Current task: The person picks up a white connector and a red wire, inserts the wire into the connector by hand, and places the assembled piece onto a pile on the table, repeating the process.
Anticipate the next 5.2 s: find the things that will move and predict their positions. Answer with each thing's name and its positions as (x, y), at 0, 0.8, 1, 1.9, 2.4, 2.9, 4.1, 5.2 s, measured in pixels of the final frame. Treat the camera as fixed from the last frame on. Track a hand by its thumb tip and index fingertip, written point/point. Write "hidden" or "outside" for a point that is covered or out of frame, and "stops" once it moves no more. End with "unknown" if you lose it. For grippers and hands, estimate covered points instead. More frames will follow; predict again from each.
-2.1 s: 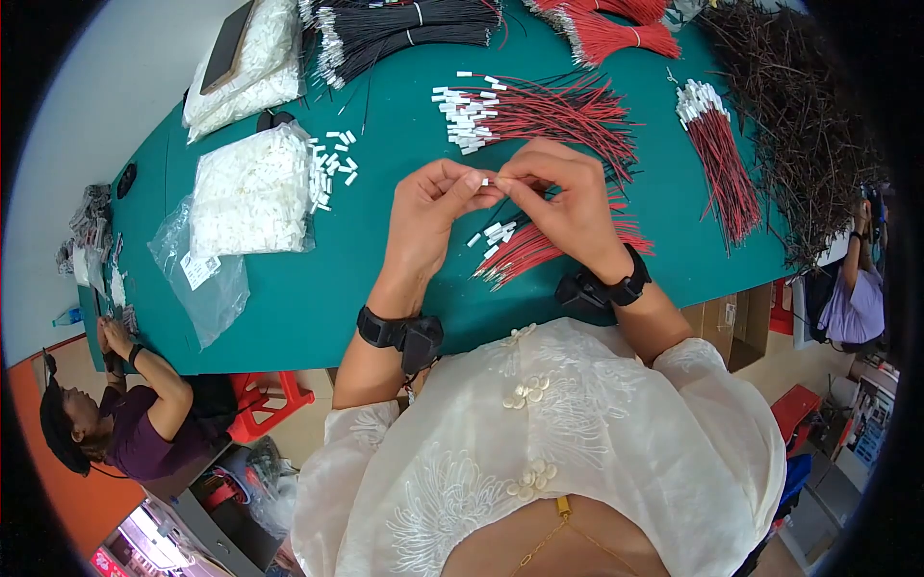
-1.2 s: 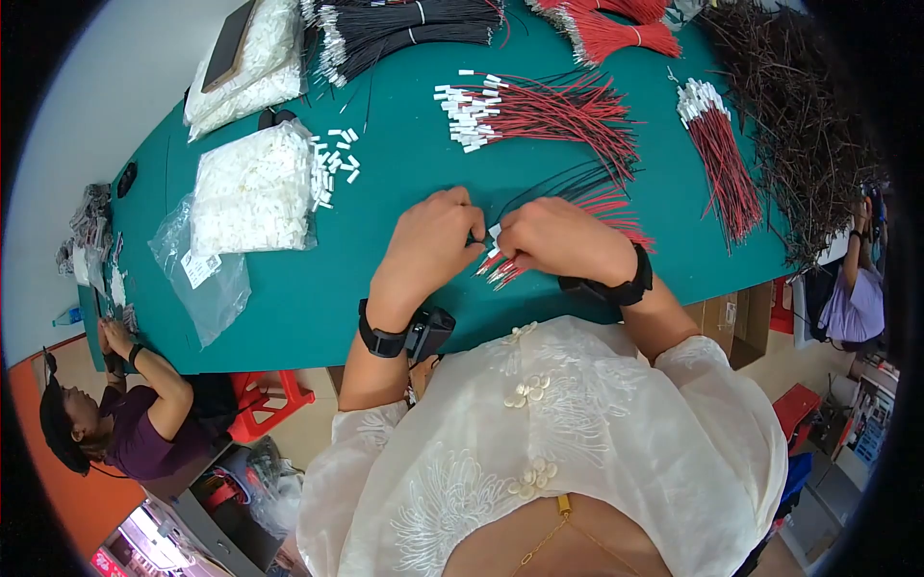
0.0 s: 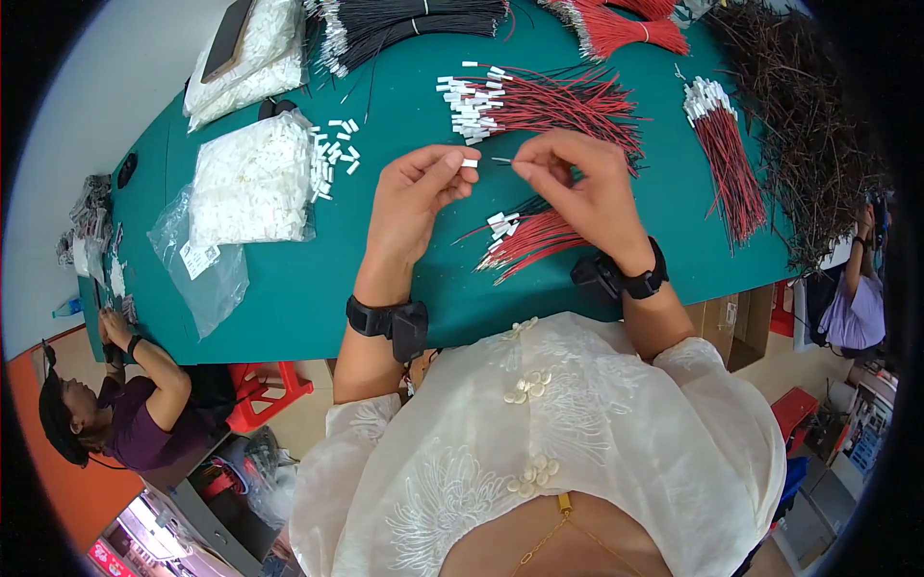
left hand: (454, 153)/(474, 152) (473, 164)/(471, 146) (474, 165)/(472, 148) (479, 168)/(479, 151) (478, 170)/(481, 153) (479, 173)/(484, 156) (471, 169)/(474, 150) (488, 221)/(489, 206)
right hand: (519, 177)/(521, 168) (528, 161)/(527, 150) (534, 155)/(533, 143) (528, 163)/(531, 150) (530, 167)/(531, 153) (529, 171)/(529, 158) (522, 178)/(521, 159) (527, 221)/(528, 216)

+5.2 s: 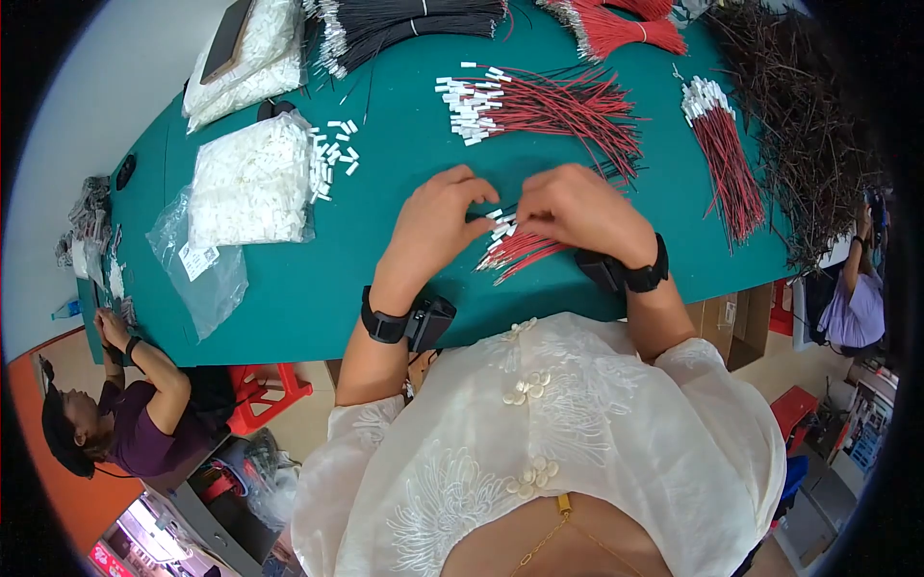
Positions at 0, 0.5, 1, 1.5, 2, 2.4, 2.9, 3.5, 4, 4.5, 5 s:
white connector with black lead: (494, 215) (497, 221) (470, 158) (481, 164) (482, 170) (485, 171) (486, 170) (488, 170) stops
red wire: hidden hidden (533, 194) (513, 158) (505, 164) (508, 165) (515, 162) (506, 169) (504, 169) stops
left hand: (488, 221)/(488, 206) (487, 220)/(491, 212) (463, 158)/(469, 150) (470, 162)/(478, 153) (476, 166)/(478, 158) (478, 164)/(481, 159) unknown
right hand: (526, 221)/(527, 215) (520, 243)/(525, 242) (523, 188)/(531, 183) (526, 161)/(524, 149) (515, 171)/(516, 160) (521, 171)/(520, 158) (530, 167)/(528, 153) (520, 176)/(521, 161) (518, 176)/(517, 163) (519, 179)/(518, 169) (515, 181)/(513, 170)

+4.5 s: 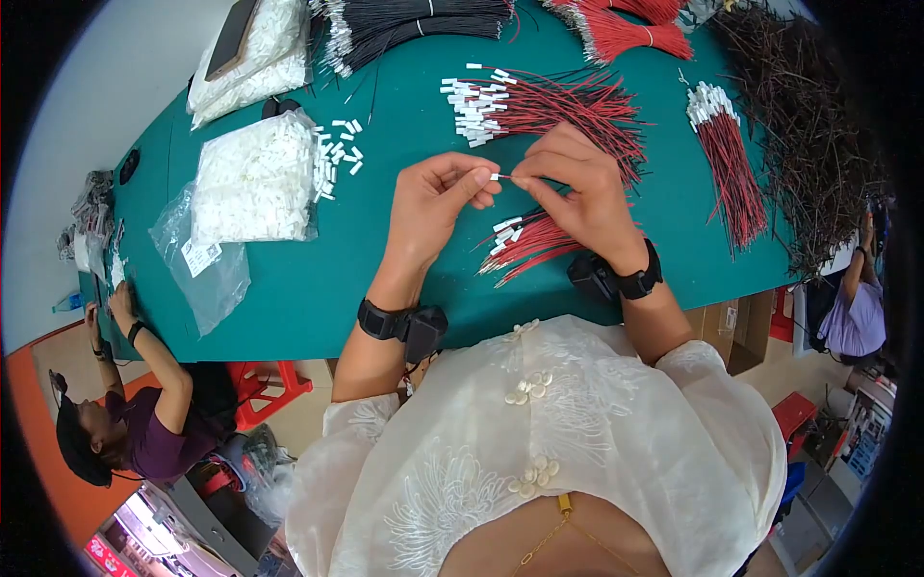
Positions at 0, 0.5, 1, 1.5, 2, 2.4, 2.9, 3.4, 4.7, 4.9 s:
white connector with black lead: hidden hidden hidden (497, 182) (477, 161) (471, 160) (484, 171) (484, 170) (496, 180) (471, 157)
red wire: hidden hidden hidden hidden hidden (516, 218) (522, 162) (517, 169) (506, 181) (508, 158)
right hand: (523, 183)/(522, 173) (519, 185)/(517, 174) (562, 155)/(560, 143) (545, 233)/(546, 225) (532, 241)/(533, 235) (528, 234)/(526, 225) (535, 167)/(532, 153) (531, 174)/(528, 160) (519, 185)/(518, 174) (527, 190)/(522, 175)

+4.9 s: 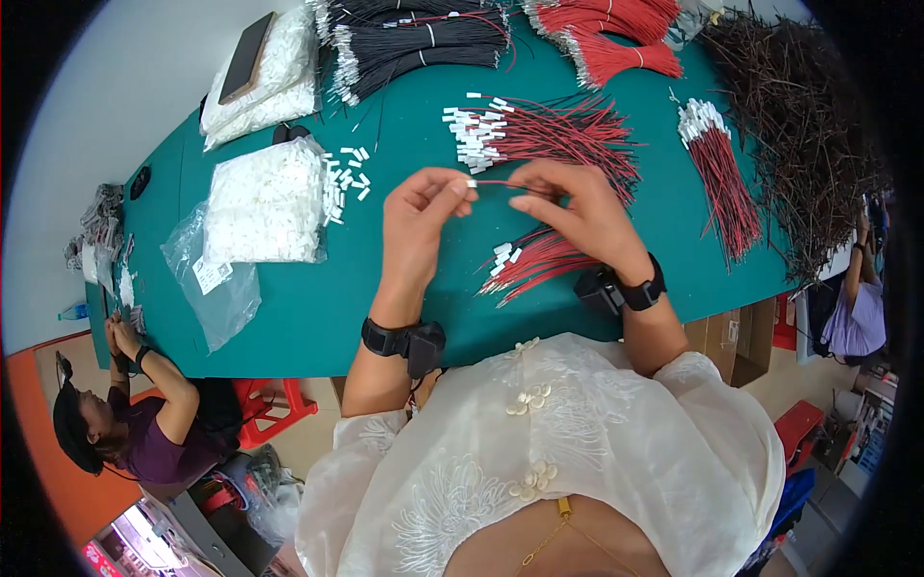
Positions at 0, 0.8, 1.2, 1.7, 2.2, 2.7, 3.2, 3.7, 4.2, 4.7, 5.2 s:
white connector with black lead: hidden (506, 249) (507, 229) (475, 183) (470, 181) (476, 184) (486, 193) (485, 191) (490, 194) (495, 196) (498, 196)
red wire: hidden hidden hidden (515, 224) (516, 217) (533, 178) (523, 185) (525, 186) (522, 188) (515, 195) (515, 195)
left hand: (469, 185)/(475, 183) (497, 252)/(497, 244) (501, 233)/(499, 226) (469, 189)/(472, 186) (459, 181)/(462, 174) (464, 185)/(472, 173) (476, 192)/(483, 184) (474, 191)/(481, 179) (481, 196)/(486, 182) (486, 199)/(490, 187) (487, 197)/(492, 188)
right hand: (524, 213)/(519, 199) (535, 265)/(532, 260) (533, 258)/(533, 251) (529, 229)/(532, 222) (526, 217)/(528, 209) (541, 183)/(541, 175) (535, 190)/(532, 178) (534, 188)/(536, 180) (531, 192)/(536, 183) (526, 199)/(531, 191) (525, 200)/(525, 192)

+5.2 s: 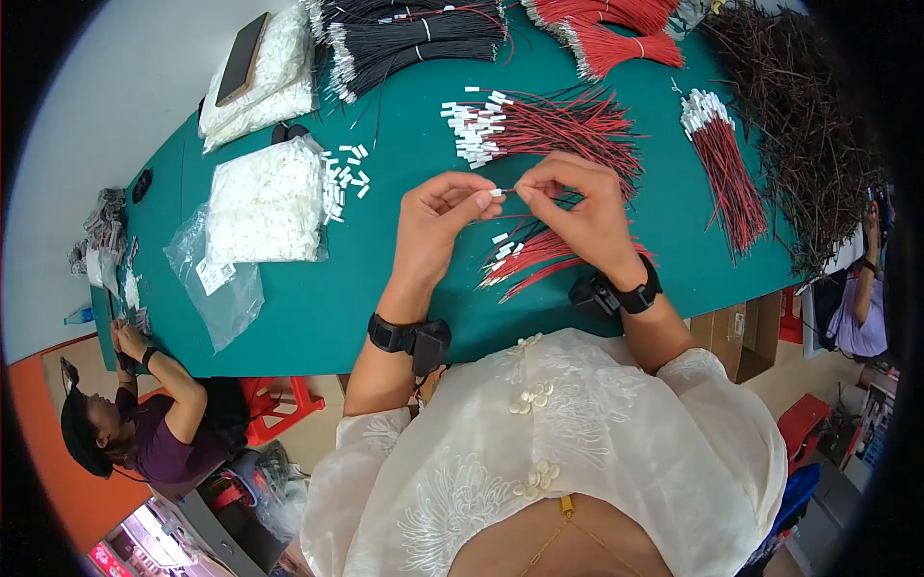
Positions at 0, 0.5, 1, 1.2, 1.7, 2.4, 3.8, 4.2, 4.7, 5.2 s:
red wire: (520, 216) (520, 216) (520, 216) (520, 216) (520, 216) (520, 216) (520, 216) (503, 214) (517, 178) (518, 181)
left hand: (486, 193)/(491, 183) (486, 195)/(489, 189) (494, 197)/(496, 194) (491, 197)/(494, 192) (481, 187)/(484, 183) (488, 194)/(488, 187) (468, 217)/(465, 205) (480, 235)/(481, 222) (484, 211)/(483, 195) (471, 196)/(466, 180)
right hand: (525, 195)/(524, 187) (522, 195)/(519, 186) (517, 206)/(513, 199) (518, 200)/(514, 193) (523, 194)/(521, 188) (519, 197)/(519, 191) (542, 184)/(541, 168) (517, 208)/(520, 202) (529, 185)/(531, 180) (527, 185)/(528, 174)

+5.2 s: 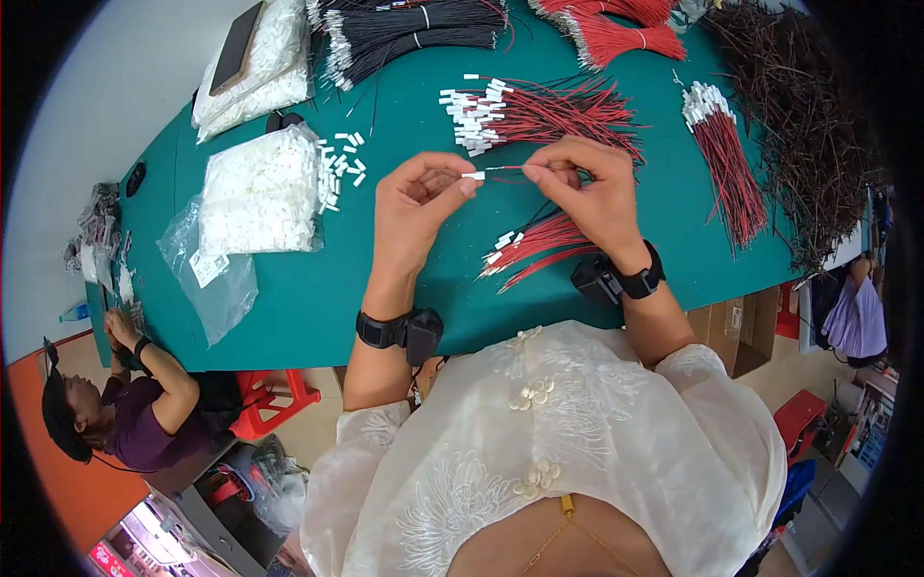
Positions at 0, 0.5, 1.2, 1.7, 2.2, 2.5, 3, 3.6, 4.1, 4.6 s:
white connector with black lead: (474, 176) (481, 182) (475, 176) (486, 181) (491, 185) (451, 160) hidden hidden hidden hidden
red wire: (520, 167) (521, 171) (517, 176) (507, 181) (503, 185) (518, 158) hidden hidden hidden hidden
left hand: (470, 183)/(466, 167) (476, 189)/(473, 171) (470, 183)/(467, 166) (477, 185)/(477, 172) (483, 187)/(483, 175) (455, 160)/(450, 145) (492, 230)/(490, 223) (496, 222)/(496, 214) (493, 221)/(491, 212) (513, 239)/(502, 229)
right hand: (529, 172)/(529, 161) (533, 176)/(534, 166) (526, 183)/(526, 169) (520, 188)/(518, 178) (516, 188)/(516, 177) (543, 181)/(538, 161) (527, 217)/(523, 204) (532, 190)/(538, 183) (525, 194)/(532, 186) (522, 197)/(522, 190)

